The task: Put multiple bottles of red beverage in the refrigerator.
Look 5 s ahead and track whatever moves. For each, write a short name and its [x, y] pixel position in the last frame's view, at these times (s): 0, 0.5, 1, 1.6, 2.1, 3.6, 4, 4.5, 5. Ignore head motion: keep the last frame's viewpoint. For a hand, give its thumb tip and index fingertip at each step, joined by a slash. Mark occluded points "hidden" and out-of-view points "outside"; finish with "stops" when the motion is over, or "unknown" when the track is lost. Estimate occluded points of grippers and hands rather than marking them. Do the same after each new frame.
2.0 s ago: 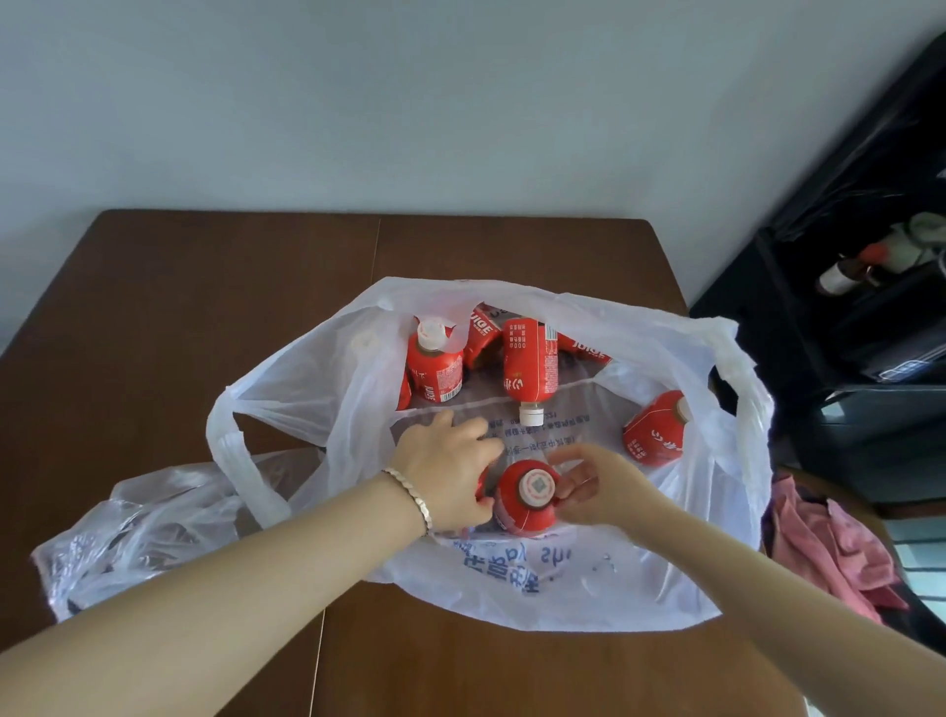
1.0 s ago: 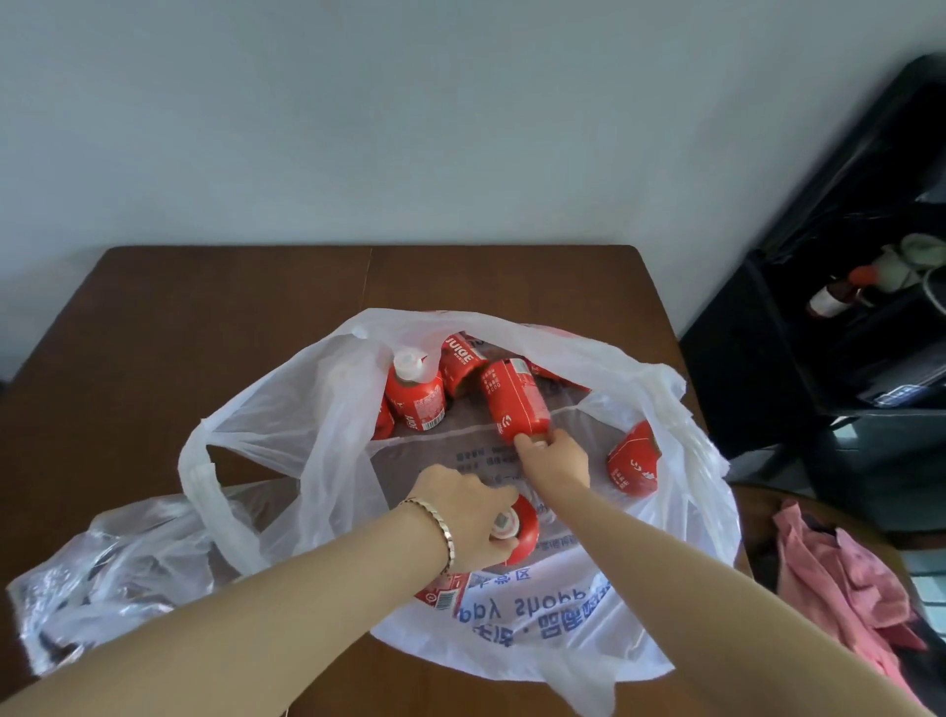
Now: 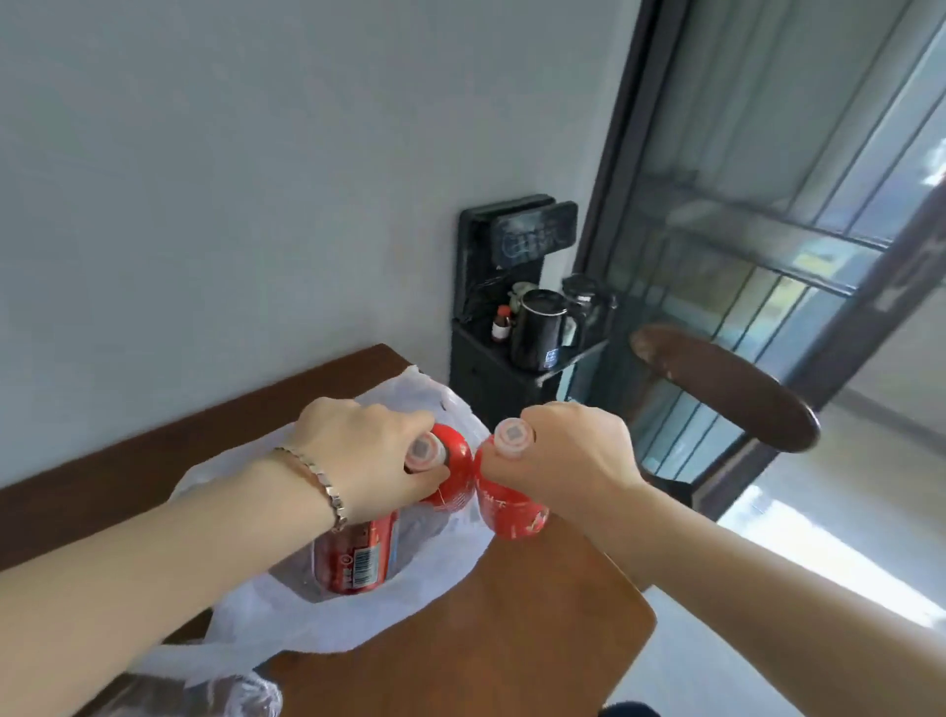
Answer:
red soda can: [355, 550] outside hidden hidden hidden hidden hidden hidden hidden
red juice bottle with white cap: [443, 467] outside hidden hidden hidden hidden hidden hidden hidden
red juice bottle with white cap: [510, 489] outside hidden hidden hidden hidden hidden hidden hidden
left hand: [465, 454]/[425, 436] outside unknown
right hand: [482, 442]/[532, 461] outside unknown

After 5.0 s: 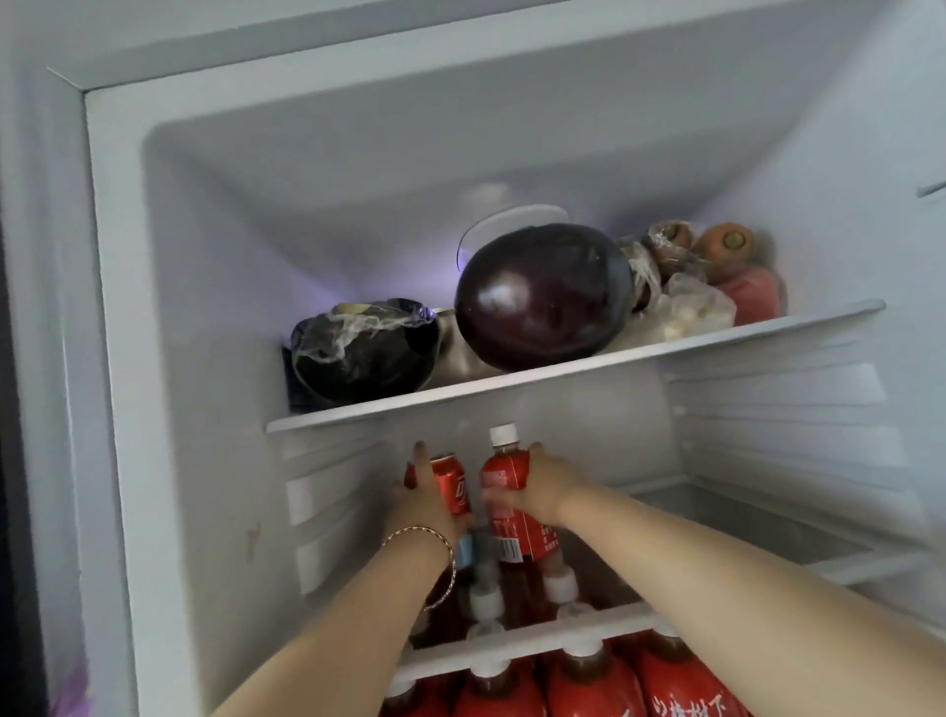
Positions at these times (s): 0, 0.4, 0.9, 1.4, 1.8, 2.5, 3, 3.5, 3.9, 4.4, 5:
red soda can: [448, 495] [436, 481] [412, 472] [436, 493] [436, 493] hidden hidden hidden hidden hidden hidden
red juice bottle with white cap: [516, 500] [479, 489] [475, 484] [484, 471] [484, 471] hidden hidden hidden hidden hidden hidden
left hand: [479, 519]/[418, 437] [439, 507]/[422, 516] [444, 497]/[427, 443] [412, 635]/[399, 618] unknown
right hand: [475, 492]/[516, 457] [464, 482]/[480, 465] [491, 508]/[495, 483] [444, 595]/[469, 617] unknown

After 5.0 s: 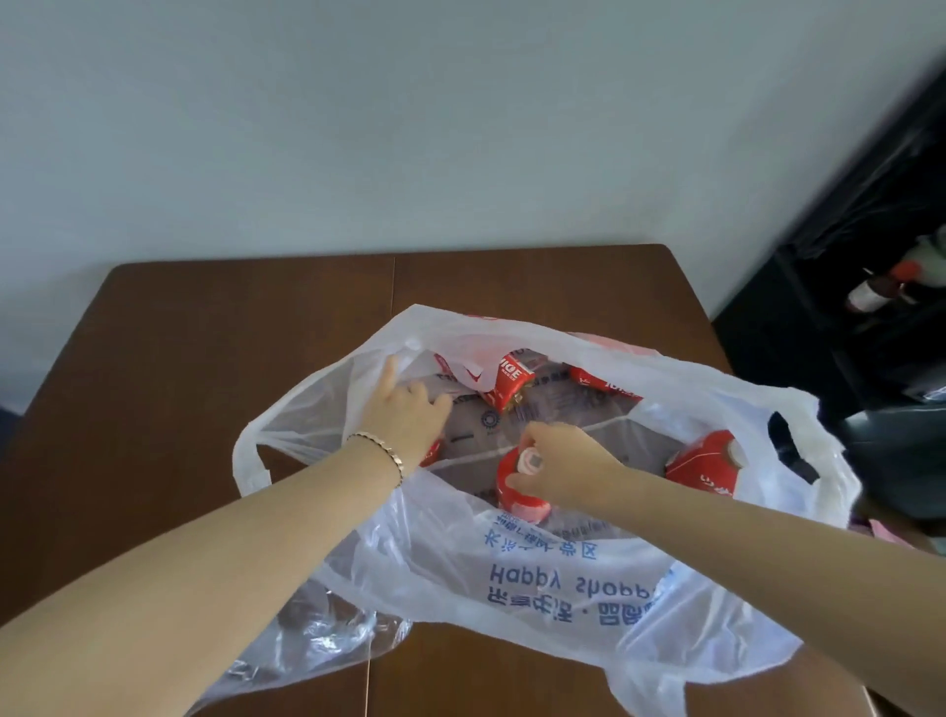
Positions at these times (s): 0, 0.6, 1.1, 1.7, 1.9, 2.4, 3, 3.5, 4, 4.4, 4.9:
red juice bottle with white cap: [525, 483] [523, 500] [534, 508] [530, 514] [532, 518] [554, 519] [637, 514] hidden hidden hidden hidden
red juice bottle with white cap: [430, 449] hidden hidden hidden hidden hidden [493, 632] hidden hidden hidden hidden
red juice bottle with white cap: [507, 380] [507, 380] [507, 384] [583, 483] [606, 532] [607, 552] [786, 679] hidden hidden hidden hidden
left hand: [422, 413]/[428, 401] [535, 517]/[524, 434] [517, 527]/[518, 479] [512, 514]/[533, 464] [505, 522]/[528, 476] [560, 512]/[560, 468] [670, 561]/[630, 481] unknown
right hand: [502, 477]/[517, 453] [533, 521]/[526, 470] [494, 404]/[508, 375] [563, 503]/[572, 462] [545, 497]/[566, 468] [579, 520]/[603, 490] [751, 622]/[809, 586] unknown

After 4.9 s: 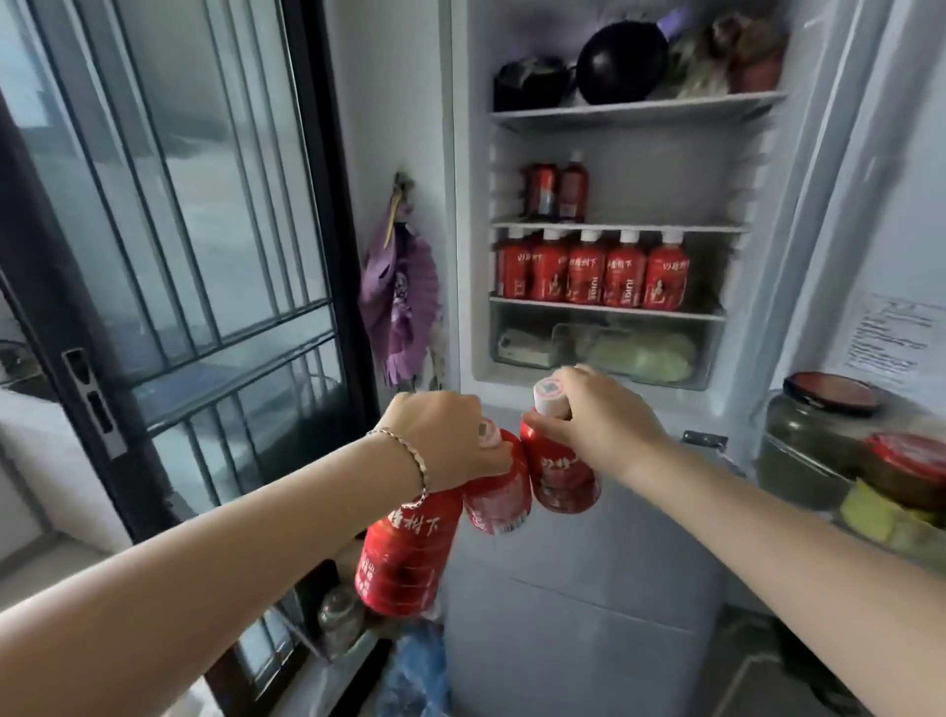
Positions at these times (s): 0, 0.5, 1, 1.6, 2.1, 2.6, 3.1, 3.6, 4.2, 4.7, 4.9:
red juice bottle with white cap: [497, 482] [565, 236] [567, 194] [570, 195] [594, 192] [633, 175] stops
red juice bottle with white cap: [406, 550] [516, 260] [519, 211] [525, 212] [546, 205] [575, 210] [635, 171] [669, 191] [674, 182] stops
red juice bottle with white cap: [560, 455] [606, 215] [615, 192] [602, 183] [599, 171] [596, 156] [598, 177] [604, 169] [608, 178] stops
left hand: [503, 440]/[461, 436] [577, 188]/[547, 193] [574, 147]/[550, 148] [573, 149]/[551, 154] [607, 142]/[578, 142] [591, 151]/[583, 160] [625, 151]/[619, 164] [643, 199]/[627, 162] [616, 184]/[605, 183] [603, 217]/[600, 214] [591, 204]/[590, 208]
right hand: [518, 407]/[548, 393] [592, 175]/[611, 178] [607, 140]/[627, 160] [599, 192]/[608, 188] [569, 188]/[577, 167] [592, 155]/[614, 136] [609, 170]/[646, 145] [641, 188]/[699, 171] [639, 191]/[702, 159] [654, 198]/[686, 183] [635, 203]/[633, 201]

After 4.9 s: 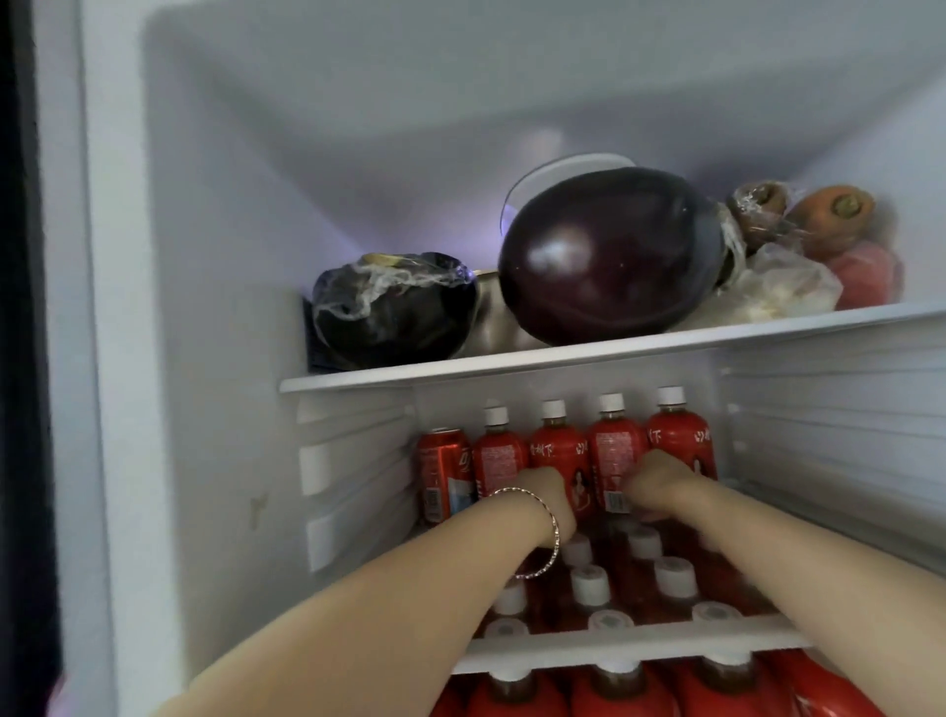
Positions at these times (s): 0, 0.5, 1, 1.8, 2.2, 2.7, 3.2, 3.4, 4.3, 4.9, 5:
left hand: [549, 511]/[544, 515] [513, 564]/[485, 572] unknown
right hand: [624, 492]/[627, 495] [589, 545]/[591, 564] unknown

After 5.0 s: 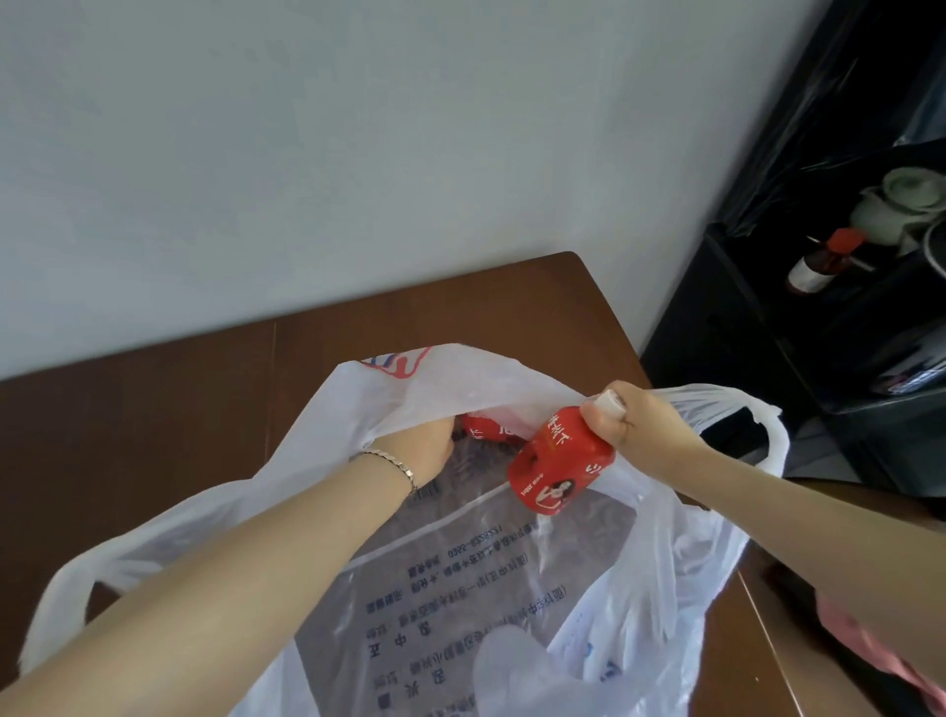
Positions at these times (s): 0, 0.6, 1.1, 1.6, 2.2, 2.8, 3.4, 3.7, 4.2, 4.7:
red juice bottle with white cap: [485, 429] [497, 452] [375, 678] hidden hidden hidden hidden hidden hidden hidden
red juice bottle with white cap: [562, 457] [563, 488] outside hidden hidden hidden hidden hidden hidden hidden
left hand: [449, 418]/[454, 397] [503, 469]/[465, 479] [395, 681]/[281, 701] unknown
right hand: [574, 401]/[589, 418] [565, 446]/[592, 449] [462, 686]/[512, 637] unknown

